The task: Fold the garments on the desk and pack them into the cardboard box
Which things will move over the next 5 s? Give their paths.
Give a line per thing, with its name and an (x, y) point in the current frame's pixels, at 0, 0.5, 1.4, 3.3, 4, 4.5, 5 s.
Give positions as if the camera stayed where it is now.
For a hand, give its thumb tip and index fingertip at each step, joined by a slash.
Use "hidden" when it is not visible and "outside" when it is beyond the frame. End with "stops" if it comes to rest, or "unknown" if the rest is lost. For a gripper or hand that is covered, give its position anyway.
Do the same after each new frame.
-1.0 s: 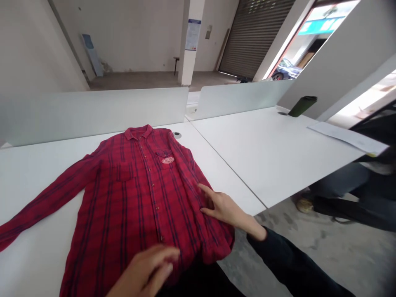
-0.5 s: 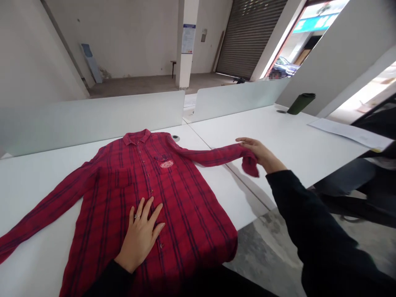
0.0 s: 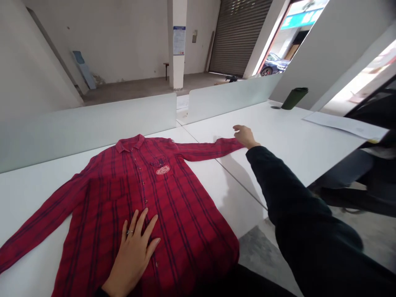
red plaid shirt: (144, 210) (146, 209) hidden (156, 204) (157, 205) (156, 203) (160, 205)
left hand: (154, 237)/(157, 219) (163, 158)/(165, 155) (160, 146)/(161, 141) (106, 169)/(106, 163) (109, 172)/(102, 162) (107, 169)/(104, 164) unknown
right hand: (238, 136)/(232, 129) (245, 143)/(246, 140) unknown

